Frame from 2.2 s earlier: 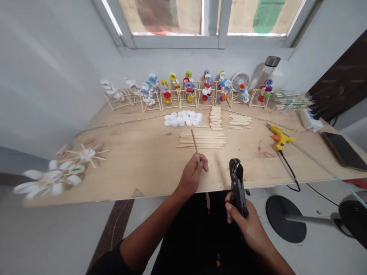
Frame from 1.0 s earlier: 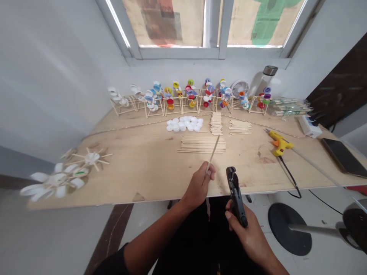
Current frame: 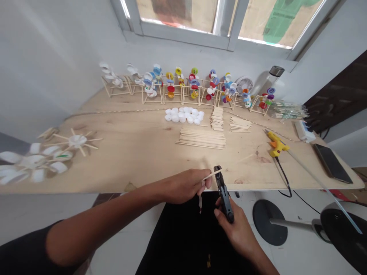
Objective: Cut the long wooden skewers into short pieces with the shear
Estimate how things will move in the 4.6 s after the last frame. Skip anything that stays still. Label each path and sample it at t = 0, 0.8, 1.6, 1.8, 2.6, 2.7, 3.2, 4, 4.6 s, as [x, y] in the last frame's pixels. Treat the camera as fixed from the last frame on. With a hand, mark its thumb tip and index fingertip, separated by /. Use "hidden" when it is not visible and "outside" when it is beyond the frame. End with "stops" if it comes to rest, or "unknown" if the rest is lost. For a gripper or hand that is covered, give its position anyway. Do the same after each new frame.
wooden skewer with short pieces: [222, 170] [221, 172] [221, 178] [222, 178] [224, 181] stops
left hand: [204, 184]/[209, 192] [201, 190]/[208, 195] [200, 196]/[206, 197] [202, 197]/[206, 197] [201, 196]/[207, 198] [201, 196]/[207, 198] [200, 194]/[209, 197] [195, 177]/[206, 171] [211, 185]/[214, 181]
right hand: [218, 211]/[216, 208] [215, 212]/[214, 206] [215, 213]/[214, 208] [215, 214]/[214, 208] [216, 215]/[215, 211] [216, 216]/[215, 211] [217, 212]/[218, 216] stops

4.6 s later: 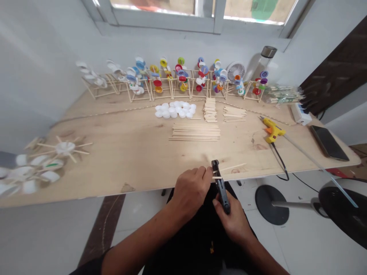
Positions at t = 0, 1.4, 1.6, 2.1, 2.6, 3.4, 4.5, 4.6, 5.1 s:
black shear: [221, 186] [217, 191] [216, 192] [216, 191] [216, 190] [217, 191] [216, 195] [215, 196] [215, 190]
wooden skewer with short pieces: [221, 170] [221, 175] [221, 176] [221, 174] [219, 173] [220, 176] [222, 182] [221, 182] [221, 174]
left hand: [206, 177]/[210, 173] [206, 180]/[210, 186] [206, 181]/[209, 186] [205, 180]/[209, 183] [204, 180]/[208, 181] [204, 182]/[210, 180] [208, 185]/[203, 196] [207, 185]/[204, 197] [203, 179]/[207, 179]

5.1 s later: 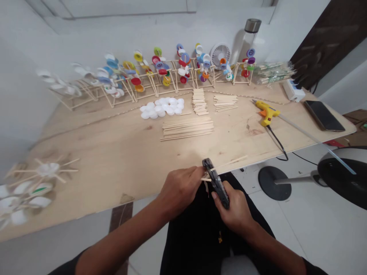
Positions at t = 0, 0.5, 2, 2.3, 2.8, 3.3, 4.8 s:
black shear: [216, 183] [216, 183] [215, 180] [215, 184] [213, 183] [214, 181] [211, 176]
wooden skewer with short pieces: [219, 167] [220, 167] [217, 163] [216, 168] [214, 168] [215, 165] [211, 160]
left hand: [201, 176]/[205, 175] [198, 177]/[205, 171] [198, 174]/[204, 166] [201, 178]/[205, 177] [201, 176]/[202, 182] [200, 175]/[203, 177] [201, 169]/[198, 182]
right hand: [214, 195]/[221, 200] [214, 197]/[220, 200] [214, 194]/[218, 198] [215, 198]/[219, 200] [214, 195]/[218, 198] [214, 195]/[217, 196] [214, 191]/[212, 187]

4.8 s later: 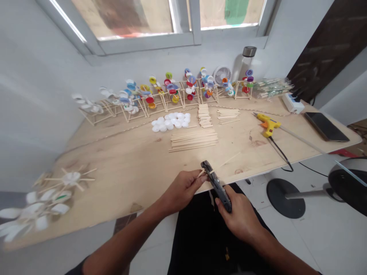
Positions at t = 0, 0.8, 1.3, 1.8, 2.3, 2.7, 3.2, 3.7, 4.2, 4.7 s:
black shear: [217, 186] [218, 186] [217, 186] [216, 187] [215, 185] [216, 185] [249, 190] [265, 192] [261, 192] [256, 193]
wooden skewer with short pieces: [216, 169] [218, 170] [218, 169] [215, 171] [209, 174] [195, 166] [231, 160] [245, 160] [196, 150] [192, 156]
short wooden skewer piece: hidden hidden hidden hidden hidden [238, 164] [238, 164] [249, 161] hidden hidden
left hand: [207, 178]/[204, 190] [204, 180]/[208, 176] [202, 179]/[207, 177] [202, 180]/[206, 178] [200, 178]/[204, 177] [197, 167]/[197, 176] [233, 163]/[233, 164] [244, 163]/[244, 163] [201, 149]/[204, 148] [199, 157]/[202, 159]
right hand: [219, 201]/[218, 197] [219, 200]/[216, 196] [218, 201]/[215, 196] [214, 199]/[218, 204] [213, 197]/[217, 205] [214, 199]/[216, 203] [237, 202]/[236, 204] [251, 202]/[249, 204] [247, 203]/[244, 205] [242, 203]/[240, 205]

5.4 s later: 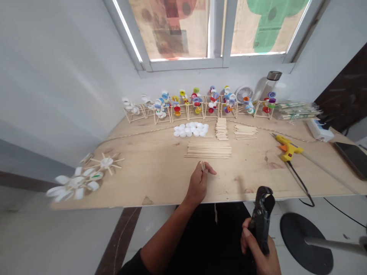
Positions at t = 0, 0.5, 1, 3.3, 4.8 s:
black shear: [261, 218] [259, 218] [257, 217] [251, 222] [241, 186]
left hand: [209, 169]/[212, 172] [209, 169]/[212, 172] [209, 167]/[209, 167] [200, 157]/[200, 158] [204, 175]/[206, 176]
right hand: [245, 228]/[242, 229] [244, 228]/[241, 229] [242, 228]/[239, 227] [240, 232]/[236, 235] [225, 200]/[225, 196]

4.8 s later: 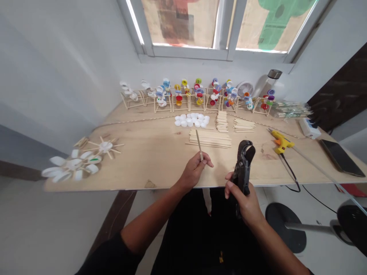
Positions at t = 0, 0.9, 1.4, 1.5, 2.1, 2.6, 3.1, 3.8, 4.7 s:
black shear: [243, 170] [246, 164] [232, 149] [233, 147] [239, 141] [241, 141] [243, 140] [242, 139] [232, 184]
long wooden skewer: [200, 147] [212, 155] [224, 160] [223, 162] [223, 161] [223, 162] [224, 161] [223, 159] [220, 155]
left hand: [208, 160]/[209, 162] [219, 168]/[218, 170] [227, 173]/[223, 181] [226, 175]/[224, 180] [226, 169]/[225, 173] [223, 168]/[222, 176] [224, 167]/[222, 173] [225, 168]/[223, 171] [211, 166]/[205, 174]
right hand: [228, 180]/[227, 178] [231, 177]/[230, 173] [222, 166]/[222, 164] [222, 164]/[223, 163] [225, 157]/[226, 160] [225, 156]/[226, 159] [227, 155]/[227, 158] [226, 153]/[227, 155] [227, 198]/[225, 192]

